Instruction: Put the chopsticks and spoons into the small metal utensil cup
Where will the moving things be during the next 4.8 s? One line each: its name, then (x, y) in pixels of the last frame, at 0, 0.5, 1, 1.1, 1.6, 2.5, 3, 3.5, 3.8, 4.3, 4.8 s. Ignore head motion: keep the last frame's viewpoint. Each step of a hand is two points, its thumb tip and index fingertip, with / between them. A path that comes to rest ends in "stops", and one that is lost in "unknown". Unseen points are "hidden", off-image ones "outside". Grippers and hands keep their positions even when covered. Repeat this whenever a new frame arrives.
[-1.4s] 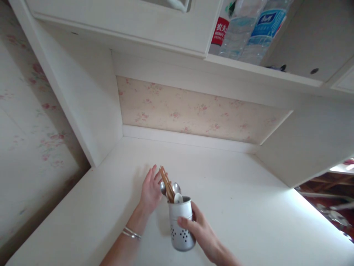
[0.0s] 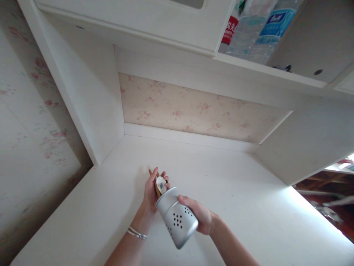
perforated metal utensil cup: (177, 217) (180, 219) (182, 203) (181, 202) (181, 202) (181, 208) (179, 199) (180, 200) (181, 200) (182, 202) (191, 170)
white ceramic spoon: (161, 185) (156, 183) (158, 181) (158, 180) (159, 174) hidden hidden (153, 146) (149, 147) stops
left hand: (158, 169)/(164, 173) (154, 168)/(156, 173) (155, 168)/(159, 171) (156, 167)/(161, 171) (168, 177)/(163, 171) (147, 147)/(143, 143) (151, 144)/(145, 143) (153, 145)/(152, 144) (147, 142)/(143, 144) (151, 143)/(150, 144) (166, 176)/(164, 177)
right hand: (179, 195)/(168, 207) (183, 199)/(171, 210) (184, 187)/(170, 195) (185, 186)/(170, 194) (184, 187)/(171, 194) (184, 195)/(170, 201) (183, 195)/(169, 199) (184, 194)/(170, 199) (184, 194)/(169, 199) (186, 195)/(171, 196) (195, 172)/(191, 166)

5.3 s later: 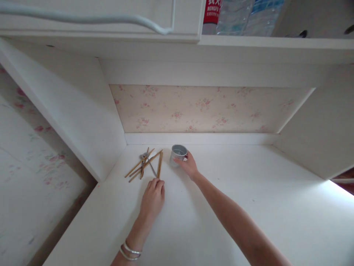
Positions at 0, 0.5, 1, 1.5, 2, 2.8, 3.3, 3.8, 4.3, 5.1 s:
perforated metal utensil cup: (178, 155) (173, 151) (168, 147) stops
left hand: (165, 187)/(168, 185) (158, 185)/(156, 176) (155, 184)/(150, 180) (155, 184)/(152, 179) (175, 195)/(178, 198) (171, 204)/(178, 202) (171, 204)/(179, 202) (171, 204)/(178, 202) (162, 177)/(159, 169) (161, 158)/(157, 152)

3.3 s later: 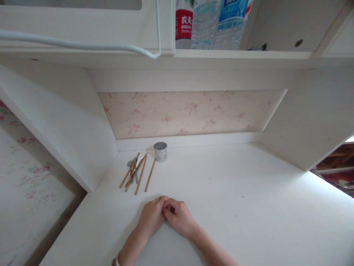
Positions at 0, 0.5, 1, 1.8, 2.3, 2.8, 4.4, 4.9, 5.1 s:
perforated metal utensil cup: (160, 151) (160, 151) (160, 151) (160, 151) (160, 151) (160, 151) (160, 151) (162, 155) (167, 163)
white ceramic spoon: hidden hidden hidden hidden (144, 165) (138, 184) (131, 197) stops
metal spoon: (130, 166) (130, 166) (130, 166) (131, 168) (131, 169) (123, 191) (116, 208) stops
left hand: (163, 208)/(171, 205) (163, 208)/(170, 205) (154, 181)/(151, 174) (153, 162)/(149, 157) (148, 168)/(148, 164) (141, 194)/(144, 184) (163, 191)/(169, 194) (169, 197)/(169, 205) (169, 198)/(167, 206)
right hand: (167, 211)/(161, 214) (167, 211)/(162, 214) (167, 209)/(163, 210) (167, 208)/(163, 208) (168, 208)/(163, 209) (167, 209)/(164, 211) (171, 180)/(167, 182) (162, 157)/(164, 156) (169, 164)/(169, 163)

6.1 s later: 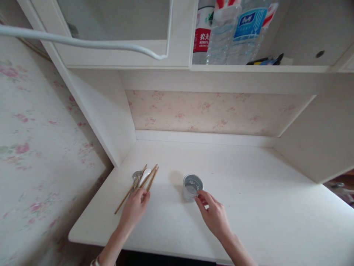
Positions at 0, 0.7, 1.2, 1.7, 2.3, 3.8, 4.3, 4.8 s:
wooden chopstick: hidden (154, 183) (165, 172) (189, 160) (190, 171) stops
wooden chopstick: hidden (168, 180) (168, 180) (168, 180) (168, 180) (152, 180) (199, 159) (192, 170)
left hand: (149, 193)/(148, 197) (152, 192)/(151, 195) (169, 174)/(165, 171) (192, 161)/(192, 161) (192, 173)/(193, 174) (193, 201)/(188, 181) stops
right hand: (198, 198)/(196, 194) (209, 206)/(210, 199) (204, 205)/(208, 192) (187, 199)/(194, 180) (187, 198)/(192, 180) (154, 177)/(154, 164) (203, 156)/(206, 155) (196, 168)/(194, 170)

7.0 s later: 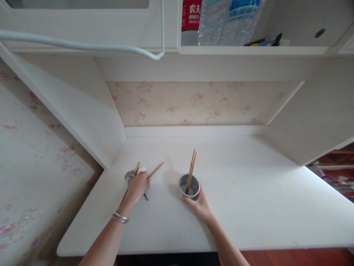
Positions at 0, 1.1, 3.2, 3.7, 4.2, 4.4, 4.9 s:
perforated metal utensil cup: (189, 187) (179, 189) (179, 187) (179, 186) (177, 188) stops
wooden chopstick: (190, 171) (180, 172) hidden hidden hidden hidden hidden
wooden chopstick: (192, 172) (182, 174) hidden hidden hidden hidden hidden
wooden chopstick: (147, 178) (171, 158) hidden hidden hidden hidden hidden
wooden chopstick: hidden (132, 187) (146, 182) (143, 168) (176, 161) (182, 167) (177, 171)
left hand: (150, 177)/(148, 180) (172, 158)/(174, 158) (182, 202)/(179, 187) (179, 199)/(174, 182) (184, 202)/(179, 180) stops
right hand: (183, 197)/(189, 179) (173, 199)/(179, 178) (141, 179)/(143, 174) (146, 164)/(147, 165) (183, 153)/(181, 153) (187, 159)/(185, 161) (181, 166)/(178, 172)

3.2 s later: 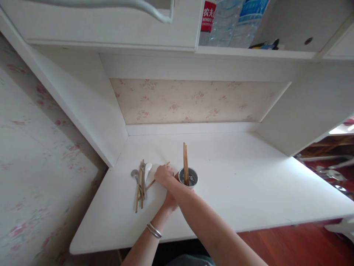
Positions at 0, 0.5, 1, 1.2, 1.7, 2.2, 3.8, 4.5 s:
wooden chopstick: (158, 176) (156, 162) (196, 150) (198, 157) (192, 162) hidden hidden hidden
wooden chopstick: (138, 191) (138, 191) (138, 191) (138, 191) (138, 191) (138, 191) (183, 149) (190, 163)
left hand: (192, 192)/(188, 179) (189, 190)/(182, 175) (196, 191)/(188, 172) (195, 191)/(189, 173) (195, 191)/(188, 173) (197, 194)/(190, 171) (183, 149)/(182, 152) (189, 165)/(190, 168)
right hand: (150, 174)/(151, 169) (155, 158)/(156, 160) (196, 145)/(193, 145) (198, 151)/(195, 154) (191, 159)/(187, 165) (188, 191)/(192, 167) (187, 191)/(190, 171) (186, 191)/(190, 170)

